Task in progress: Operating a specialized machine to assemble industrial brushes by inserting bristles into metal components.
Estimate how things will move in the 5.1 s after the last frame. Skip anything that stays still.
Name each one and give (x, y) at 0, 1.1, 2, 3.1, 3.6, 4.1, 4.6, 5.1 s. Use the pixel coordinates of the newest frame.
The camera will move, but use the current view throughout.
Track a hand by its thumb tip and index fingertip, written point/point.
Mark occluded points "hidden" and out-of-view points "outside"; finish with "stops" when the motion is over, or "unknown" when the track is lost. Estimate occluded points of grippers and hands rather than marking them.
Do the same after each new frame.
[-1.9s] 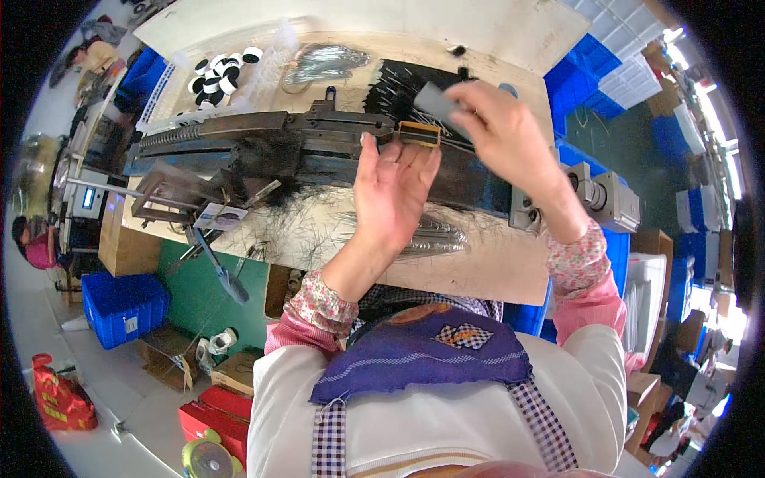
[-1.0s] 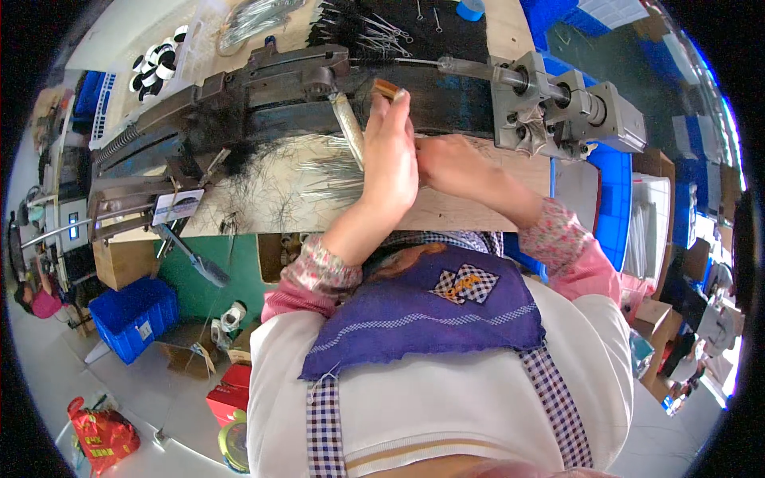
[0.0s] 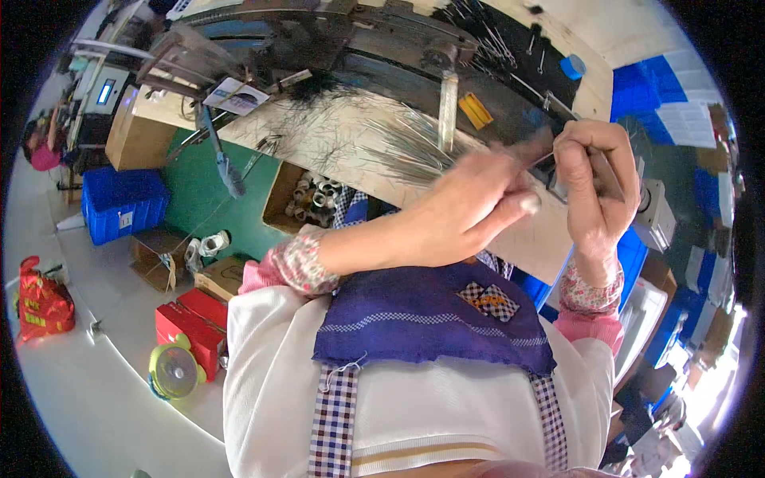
small yellow bristle tray: (475, 111) (475, 111) (475, 111) (506, 128) (593, 144) (487, 67) (481, 64) (487, 73)
flat gray metal plate: hidden hidden hidden hidden hidden (504, 53) (536, 40) (486, 60)
pale clamp lever handle: (448, 111) (448, 111) (395, 46) (445, 100) stops
looped wire brush stem: (526, 86) (543, 41) hidden hidden hidden hidden hidden hidden
looped wire brush stem: (540, 159) (523, 122) (469, 51) (520, 84) stops
left hand: (525, 207)/(525, 177) (503, 132)/(493, 137) (374, 18)/(418, 35) (287, 91)/(303, 100) (499, 81)/(503, 99) (482, 67)/(490, 90) (432, 33)/(500, 57) (432, 52)/(493, 64)
right hand: (560, 145)/(564, 134) (539, 48)/(541, 38) (471, 57)/(470, 50) (518, 124)/(526, 125) (612, 153)/(611, 138) (501, 66)/(491, 60) (538, 56)/(533, 32) (509, 70)/(499, 59)

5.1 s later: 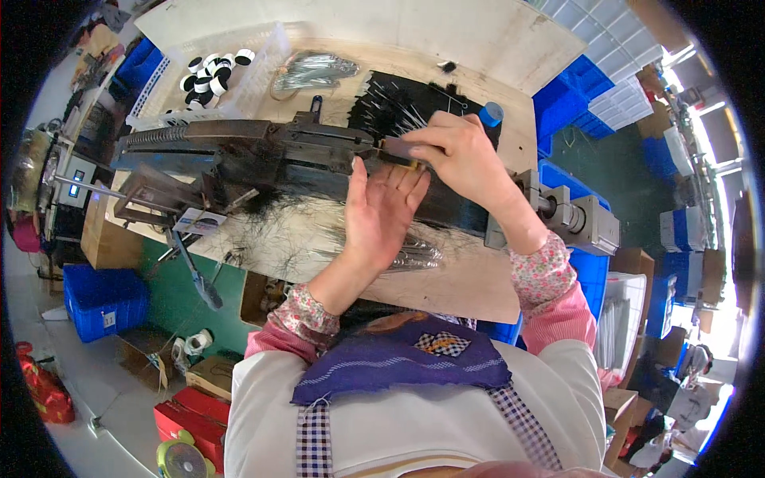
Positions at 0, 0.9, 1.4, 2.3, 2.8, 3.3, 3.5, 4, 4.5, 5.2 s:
small yellow bristle tray: (404, 160) (398, 153) (400, 160) (424, 179) (424, 179) (424, 179) (424, 179) (424, 179) (424, 179) (420, 167)
flat gray metal plate: (400, 148) (417, 124) hidden hidden (481, 213) (448, 170) (434, 190) (450, 154) (407, 147) (398, 178)
pale clamp lever handle: (365, 211) (365, 211) (365, 211) (365, 211) (365, 211) (384, 184) (300, 172) (287, 186) (287, 186) (362, 207)
blue-gray cutter lever: (206, 290) (206, 290) (206, 290) (156, 296) (208, 291) stops
looped wire brush stem: hidden hidden hidden (447, 226) (428, 227) (395, 157) (242, 155) (444, 178) (385, 146) (393, 144)
left hand: (352, 157)/(408, 149) (338, 149)/(389, 160) (361, 142)/(397, 147) (168, 293)/(137, 287) (433, 262)/(433, 269) (423, 203)/(440, 226) (257, 178)/(265, 170) (444, 185)/(438, 188) (346, 194)/(358, 188) (354, 208)/(351, 220)
right hand: (422, 151)/(412, 143) (429, 146)/(433, 124) (425, 166)/(430, 155) (465, 233)/(463, 220) (445, 214)/(441, 204) (460, 168)/(446, 155) (455, 187)/(440, 169) (457, 168)/(458, 153) (395, 147)/(393, 135) (408, 177)/(402, 163)

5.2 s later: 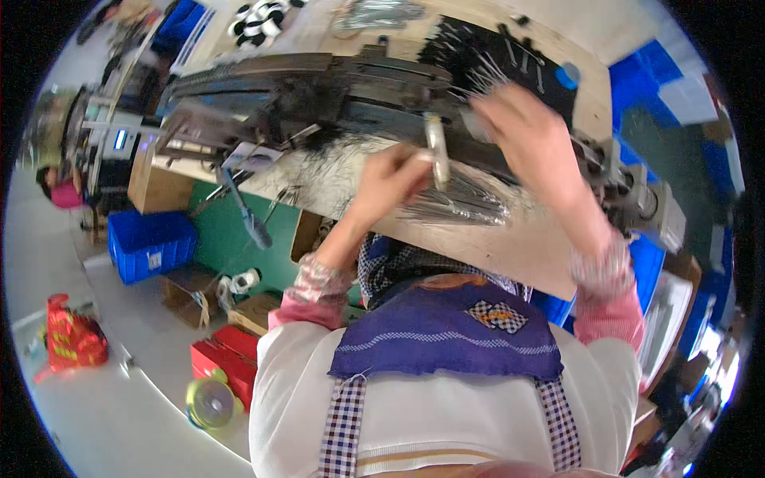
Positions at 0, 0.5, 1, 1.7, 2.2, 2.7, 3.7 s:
small yellow bristle tray: (496, 119) (492, 113) (510, 208) (492, 96) (466, 93) (478, 97) (487, 109)
flat gray metal plate: (478, 124) (502, 165) (519, 199) (514, 67) (501, 78) (487, 90) hidden
left hand: (425, 151)/(421, 164) (304, 143)/(319, 146) (500, 105)/(505, 125) (482, 95)/(496, 118) (429, 81)/(492, 92) (424, 86)/(485, 98) (467, 97)/(484, 103)
right hand: (488, 125)/(483, 108) (502, 123)/(516, 109) (534, 203)/(542, 194) (506, 89)/(495, 80) (506, 121)/(487, 92) (511, 103)/(498, 91) (529, 167)/(527, 149)

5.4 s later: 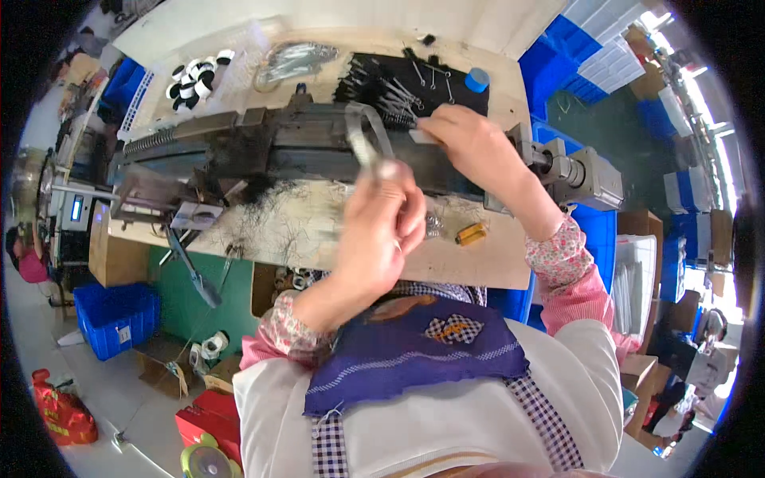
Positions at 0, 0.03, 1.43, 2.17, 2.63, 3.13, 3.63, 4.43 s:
small yellow bristle tray: (471, 234) (471, 234) (471, 234) (470, 236) (484, 187) (437, 95) (398, 123) (381, 125)
flat gray metal plate: (424, 136) (423, 136) (378, 116) (452, 146) (503, 174) (424, 85) (416, 90) (385, 117)
pale clamp lever handle: (365, 152) (356, 146) (295, 153) (347, 177) (347, 177) (347, 177) (347, 177) hidden
looped wire brush stem: (368, 123) (340, 126) (364, 117) (412, 128) (412, 128) (412, 128) (412, 128) hidden
left hand: (381, 173)/(394, 188) (375, 158)/(389, 176) (288, 124)/(330, 124) (224, 196)/(242, 196) (428, 161)/(432, 187) (385, 126)/(398, 143) (385, 122)/(415, 141) (333, 132)/(387, 122)
right hand: (442, 138)/(429, 126) (441, 138)/(427, 125) (373, 123)/(370, 113) (473, 234)/(479, 228) (483, 178)/(486, 172) (453, 95)/(436, 79) (408, 106)/(397, 103) (405, 119)/(395, 111)

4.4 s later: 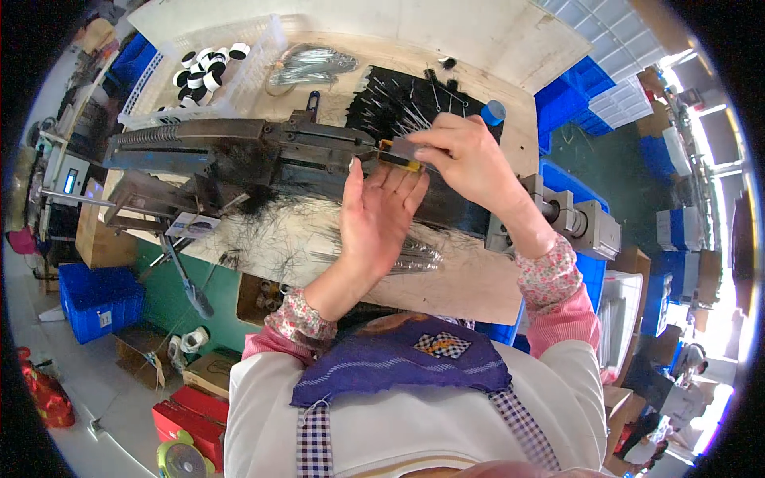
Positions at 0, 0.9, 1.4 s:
flat gray metal plate: (404, 148) (407, 127) hidden
left hand: (349, 159)/(404, 154) (347, 147)/(404, 146) (357, 134)/(398, 148)

